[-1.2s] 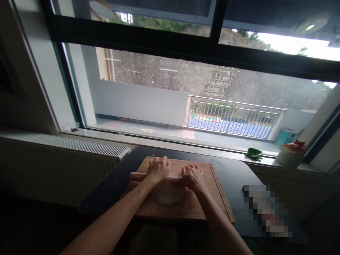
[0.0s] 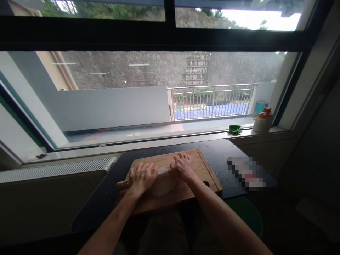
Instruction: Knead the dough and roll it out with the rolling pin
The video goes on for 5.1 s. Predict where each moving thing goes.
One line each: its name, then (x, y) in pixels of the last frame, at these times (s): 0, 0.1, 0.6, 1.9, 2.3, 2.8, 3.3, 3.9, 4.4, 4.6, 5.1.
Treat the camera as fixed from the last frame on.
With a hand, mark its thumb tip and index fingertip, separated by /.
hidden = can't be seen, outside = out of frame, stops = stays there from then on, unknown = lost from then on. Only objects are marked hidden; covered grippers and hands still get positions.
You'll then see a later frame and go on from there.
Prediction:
wooden rolling pin: (153, 176) (153, 175) (153, 170) (155, 173) (155, 169) (155, 174) (157, 168) (152, 180) (150, 174) (150, 176) (153, 175)
left hand: (156, 167)/(153, 165) (156, 166)/(153, 165) (157, 158)/(154, 160) (157, 164)/(155, 165) (158, 155)/(154, 156) unknown
right hand: (172, 161)/(174, 159) (172, 161)/(174, 160) (172, 155)/(174, 155) (172, 161)/(174, 162) (172, 155)/(174, 156) (173, 161)/(175, 164) unknown

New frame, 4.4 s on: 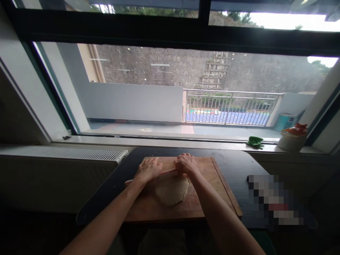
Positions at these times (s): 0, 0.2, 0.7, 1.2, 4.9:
wooden rolling pin: (159, 176) (160, 179) (164, 179) (164, 178) (196, 179)
left hand: (161, 164)/(158, 159) (163, 168)/(161, 163) (167, 172)/(168, 167) (169, 167)/(169, 160) unknown
right hand: (177, 160)/(179, 163) (178, 163)/(179, 165) (183, 170)/(183, 176) (182, 169)/(182, 173) (202, 170)/(197, 165)

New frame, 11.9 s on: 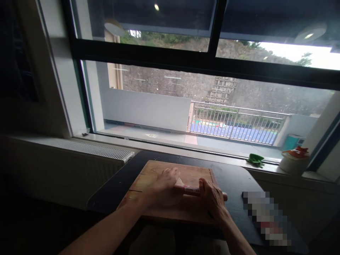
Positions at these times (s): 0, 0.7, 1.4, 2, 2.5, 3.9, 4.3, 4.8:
left hand: (179, 174)/(178, 171) (184, 166)/(181, 168) (184, 165)/(181, 165) (186, 173)/(181, 171) (185, 166)/(181, 166) (185, 172)/(181, 170) (184, 168)/(180, 167) (185, 171)/(181, 169)
right hand: (203, 182)/(201, 184) (208, 182)/(206, 183) (207, 180)/(205, 180) (208, 187)/(206, 185) (207, 184)/(205, 185) (206, 185)/(205, 187) (205, 182)/(204, 184) (205, 185)/(204, 187)

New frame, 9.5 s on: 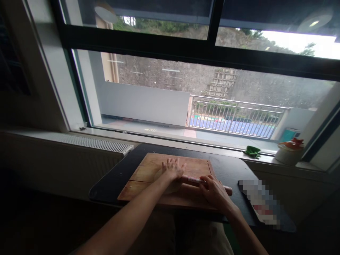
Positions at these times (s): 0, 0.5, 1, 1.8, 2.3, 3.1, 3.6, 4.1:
wooden rolling pin: (199, 183) (199, 184) (198, 188) (197, 186) (199, 183) (198, 186) (198, 184) (169, 174)
left hand: (185, 164)/(179, 160) (185, 161)/(180, 160) (183, 172)/(180, 173) (183, 172)/(181, 169) (186, 160)/(181, 161) (184, 162)/(180, 164) (188, 163)/(187, 166) (154, 179)/(158, 174)
right hand: (203, 185)/(200, 180) (207, 190)/(201, 182) (203, 191)/(199, 185) (203, 191)/(200, 183) (207, 188)/(205, 183) (209, 197)/(205, 189) (208, 192)/(203, 186) (192, 170)/(190, 173)

